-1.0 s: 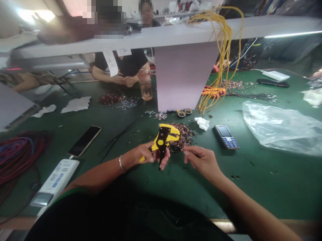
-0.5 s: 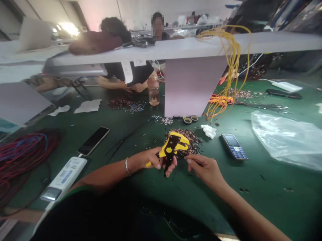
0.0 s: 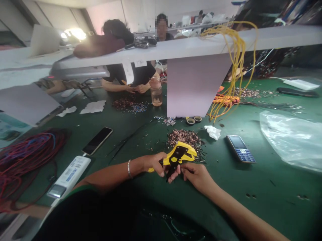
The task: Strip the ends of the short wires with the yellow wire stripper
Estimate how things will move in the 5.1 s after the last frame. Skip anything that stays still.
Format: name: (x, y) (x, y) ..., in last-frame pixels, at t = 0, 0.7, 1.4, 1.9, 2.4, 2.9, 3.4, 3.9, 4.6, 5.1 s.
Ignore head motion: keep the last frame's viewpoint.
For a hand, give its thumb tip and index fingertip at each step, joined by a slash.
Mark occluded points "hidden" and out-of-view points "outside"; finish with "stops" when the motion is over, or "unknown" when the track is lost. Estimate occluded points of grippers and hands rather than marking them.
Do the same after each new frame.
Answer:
yellow and black wire stripper: (174, 159) (175, 162) (174, 155) (169, 148) (171, 147) (169, 149) (167, 147) (165, 147) (159, 139) (161, 141)
short black wires: (183, 167) (182, 170) (182, 167) (177, 166) (179, 163) (179, 163) (180, 162) (180, 163) (192, 150) (195, 148)
left hand: (165, 179)/(178, 173) (167, 181)/(179, 176) (165, 173)/(178, 168) (161, 167)/(172, 162) (162, 164)/(173, 160) (161, 165)/(172, 159) (158, 164)/(170, 159) (156, 165)/(170, 161) (153, 158)/(167, 153) (153, 160)/(167, 155)
right hand: (183, 169)/(180, 176) (180, 171)/(177, 180) (180, 167)/(175, 173) (178, 168)/(171, 168) (179, 165)/(174, 164) (179, 164)/(175, 163) (180, 164)/(176, 164) (179, 163)/(178, 164) (191, 151)/(189, 151) (195, 148)/(193, 148)

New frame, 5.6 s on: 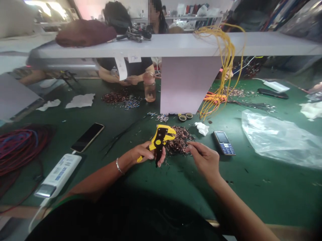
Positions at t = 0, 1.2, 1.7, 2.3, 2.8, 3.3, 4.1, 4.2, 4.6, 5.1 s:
yellow and black wire stripper: (158, 142) (158, 144) (157, 144) (157, 144) (157, 143) (158, 142) (153, 134) (155, 133) (158, 137) (161, 142)
left hand: (151, 159)/(165, 154) (152, 163)/(165, 159) (152, 163)/(163, 158) (152, 163)/(163, 159) (155, 162)/(161, 159) (160, 161)/(162, 158) (155, 153)/(160, 148) (156, 152)/(160, 145) (155, 156)/(163, 149) (158, 162)/(166, 152)
right hand: (190, 146)/(186, 145) (190, 148)/(185, 148) (190, 148)/(185, 148) (190, 148)/(185, 148) (190, 148)/(185, 148) (189, 147)/(184, 148) (189, 146)/(184, 146) (187, 148)/(182, 149) (188, 147)/(184, 147) (187, 150)/(181, 149)

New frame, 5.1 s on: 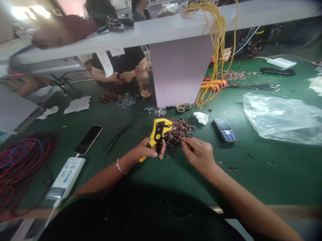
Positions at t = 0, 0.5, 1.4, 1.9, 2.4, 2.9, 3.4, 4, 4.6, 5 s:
yellow and black wire stripper: (157, 137) (163, 145) (164, 144) (165, 143) (165, 142) (166, 143) (165, 143) (165, 142) (158, 139) (159, 142)
short black wires: (183, 140) (181, 148) (176, 148) (175, 148) (175, 147) (177, 146) (176, 146) (177, 147) (182, 138) (181, 139)
left hand: (156, 156)/(164, 146) (158, 153)/(163, 139) (157, 152)/(161, 143) (157, 152)/(160, 147) (158, 152)/(160, 148) (159, 154)/(163, 145) (159, 153)/(161, 146) (158, 151)/(158, 150) (150, 157)/(164, 155) (153, 159)/(163, 157)
right hand: (184, 142)/(179, 142) (176, 149)/(174, 151) (175, 150)/(173, 150) (175, 150)/(173, 151) (176, 150)/(173, 150) (177, 148)/(175, 149) (177, 149)/(175, 151) (177, 148)/(176, 150) (184, 140)/(181, 141) (183, 142)/(180, 144)

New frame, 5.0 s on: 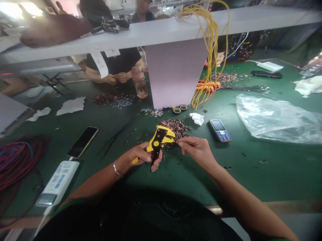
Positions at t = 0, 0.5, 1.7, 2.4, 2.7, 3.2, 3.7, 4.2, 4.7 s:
yellow and black wire stripper: (156, 143) (155, 143) (154, 138) (151, 137) (153, 139) (154, 141) (153, 140) stops
left hand: (149, 161)/(160, 159) (150, 161)/(160, 158) (154, 156)/(157, 154) (149, 156)/(158, 152) (147, 158)/(159, 154) (147, 159)/(160, 157) (148, 158)/(158, 156) (151, 157)/(157, 156) (153, 157)/(155, 154)

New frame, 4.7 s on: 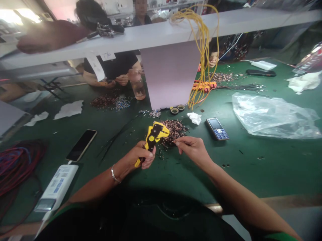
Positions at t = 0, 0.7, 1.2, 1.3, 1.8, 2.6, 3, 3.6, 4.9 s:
yellow and black wire stripper: (151, 139) (143, 129) (143, 129) (145, 131) (148, 133) (155, 136) (156, 135) (159, 135) (155, 133)
short black wires: (175, 141) (175, 141) (172, 146) (172, 146) (178, 137) (181, 136) (182, 135) (186, 132) (192, 155)
left hand: (152, 157)/(154, 155) (142, 148)/(153, 140) (145, 149)/(154, 138) (146, 150)/(155, 140) (147, 152)/(158, 139) (155, 157)/(162, 141) (155, 152)/(164, 143) (154, 157)/(165, 143) (152, 156)/(164, 136)
right hand: (176, 143)/(174, 145) (175, 144)/(174, 147) (171, 149)/(169, 152) (172, 148)/(170, 151) (178, 139)/(177, 142) (180, 137)/(178, 141) (182, 135)/(180, 138) (185, 132)/(184, 135) (188, 137)/(187, 139)

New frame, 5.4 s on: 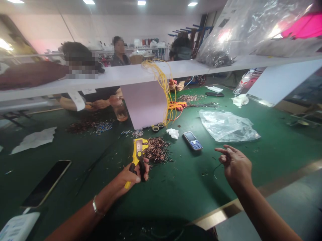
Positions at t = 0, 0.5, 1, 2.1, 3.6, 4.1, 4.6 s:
yellow and black wire stripper: (139, 154) (134, 155) (133, 156) stops
short black wires: (218, 167) (162, 156) (157, 157) (159, 157) (163, 169) (159, 157) (156, 162)
left hand: (137, 182)/(147, 161) (130, 182)/(145, 159) stops
right hand: (225, 147)/(226, 148) (163, 158)/(160, 159) (159, 159)/(154, 161) (160, 157)/(158, 160) (157, 157)/(159, 157) (159, 159)/(159, 160) (158, 163)/(157, 168)

